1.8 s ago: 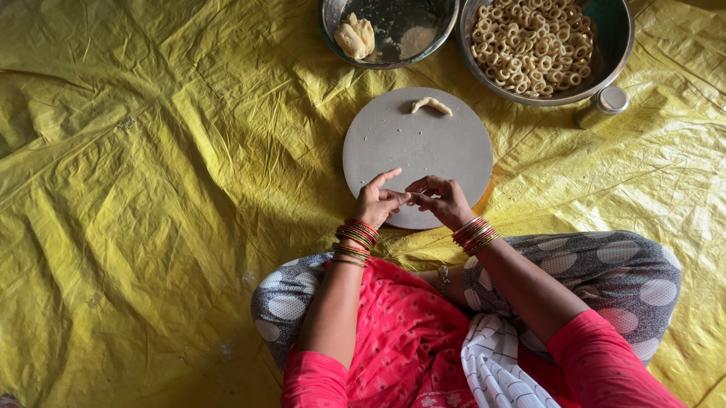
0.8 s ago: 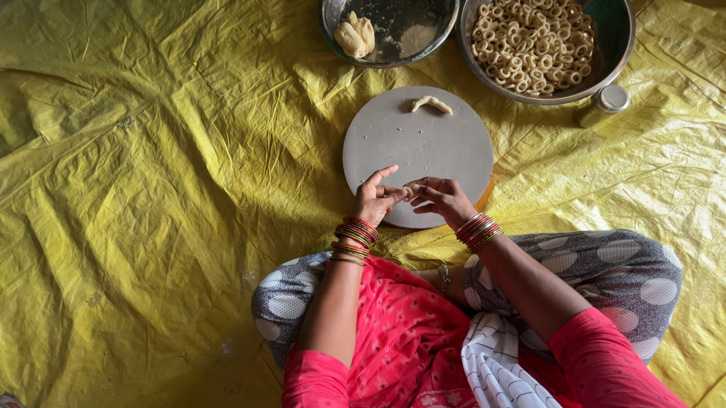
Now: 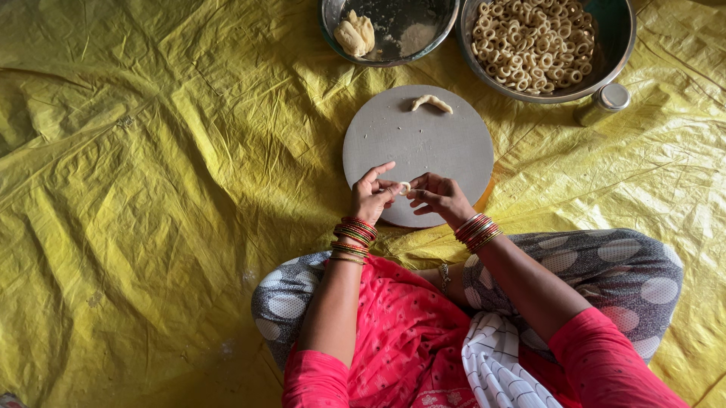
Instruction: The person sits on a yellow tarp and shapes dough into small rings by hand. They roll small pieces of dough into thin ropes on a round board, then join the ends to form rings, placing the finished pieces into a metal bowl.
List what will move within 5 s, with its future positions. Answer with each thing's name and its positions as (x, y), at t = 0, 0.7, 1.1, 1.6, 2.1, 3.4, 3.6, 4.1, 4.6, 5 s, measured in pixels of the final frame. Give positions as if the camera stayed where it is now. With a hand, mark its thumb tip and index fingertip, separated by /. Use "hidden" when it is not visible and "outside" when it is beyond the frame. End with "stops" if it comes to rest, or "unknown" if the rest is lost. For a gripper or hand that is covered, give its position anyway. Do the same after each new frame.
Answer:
left hand: (399, 186)/(393, 165) (404, 189)/(399, 167) (401, 182)/(396, 165) (404, 188)/(397, 164) (402, 182)/(394, 163) (408, 187)/(403, 168) (408, 189)/(405, 168) (409, 185)/(409, 182) (402, 170)/(399, 166) (384, 162)/(384, 158)
right hand: (415, 192)/(411, 188) (416, 189)/(413, 187) (417, 189)/(415, 187) (417, 191)/(414, 188) (417, 190)/(415, 187) (422, 187)/(419, 186) (424, 185)/(420, 184) (419, 188)/(416, 181) (432, 110)/(431, 104) (442, 103)/(437, 94)

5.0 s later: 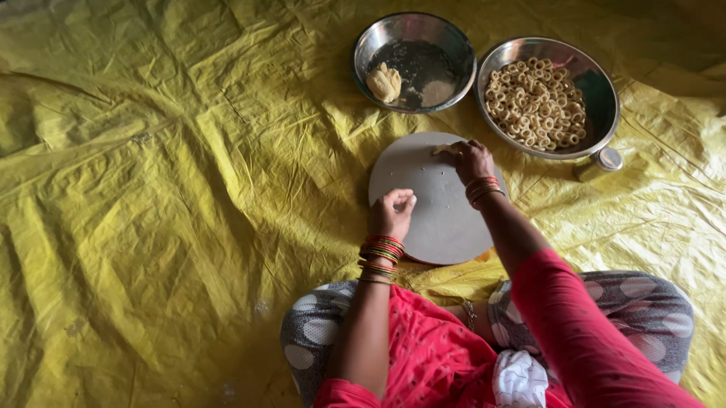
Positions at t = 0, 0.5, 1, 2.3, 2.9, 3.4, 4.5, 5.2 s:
thick dough rope: (449, 148) (447, 193) (437, 225) (444, 201) (439, 211) (435, 220) (433, 206) (446, 209)
left hand: (414, 195)/(412, 192) (411, 208)/(405, 202) (400, 233)/(398, 230) (372, 171)/(352, 158) (368, 169)/(350, 163) (369, 174)/(352, 165) (380, 178)/(362, 169) (387, 179)/(370, 168)
right hand: (457, 153)/(453, 145) (459, 196)/(461, 186) (401, 218)/(421, 184) (420, 176)/(461, 158) (450, 147)/(489, 134) (396, 219)/(432, 192) (440, 208)/(438, 197) (454, 221)/(452, 206)

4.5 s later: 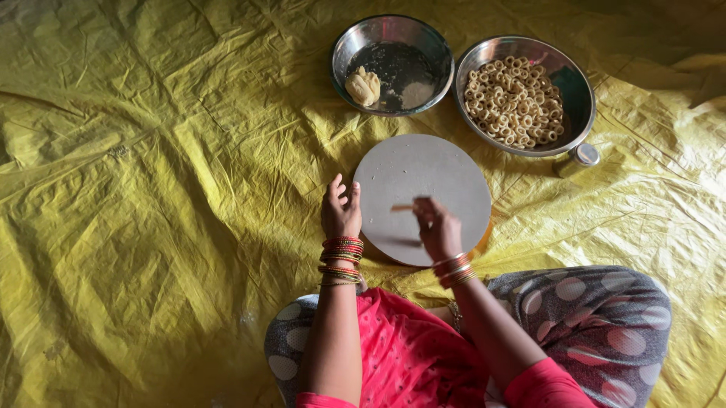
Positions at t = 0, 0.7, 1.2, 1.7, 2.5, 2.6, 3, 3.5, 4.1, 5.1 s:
thick dough rope: (411, 209) (423, 211) (414, 212) (413, 212) (416, 225) (416, 226) (415, 226) (414, 226) (412, 210) (398, 240)
right hand: (417, 210)/(415, 199) (432, 222)/(429, 208) (418, 218)/(420, 207) (396, 219)/(407, 194) (387, 197)/(419, 171) (375, 233)/(404, 201) (394, 148)/(427, 128) (369, 238)/(393, 205) (377, 207)/(413, 180) (379, 248)/(411, 214)

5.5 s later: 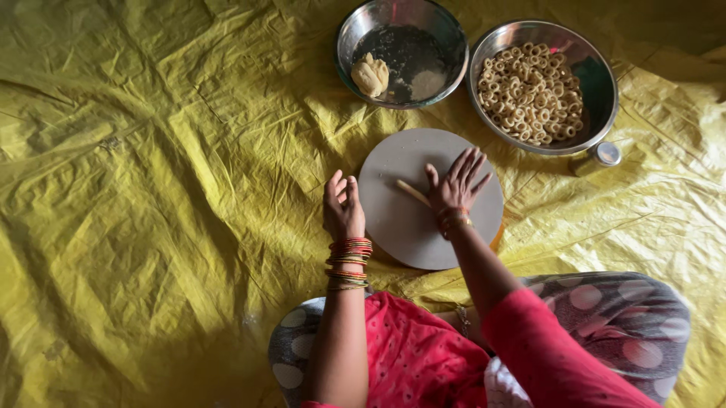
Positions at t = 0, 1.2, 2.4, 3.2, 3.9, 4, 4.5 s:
thick dough rope: (429, 201) (424, 190) (460, 221) (455, 236) (451, 248) (453, 246) hidden
short dough rope segment: hidden hidden (389, 201) (398, 169) stops
left hand: (350, 177)/(338, 171) (416, 217)/(410, 181) (390, 198)/(380, 181) (371, 191)/(339, 168) (373, 184)/(335, 165) (376, 185)/(340, 166) (365, 178)/(329, 165)
right hand: (429, 165)/(469, 148) (433, 200)/(434, 193) (409, 217)/(397, 200) (415, 210)/(432, 159) (397, 262)/(412, 214) (398, 256)/(415, 207) (423, 195)/(449, 154)

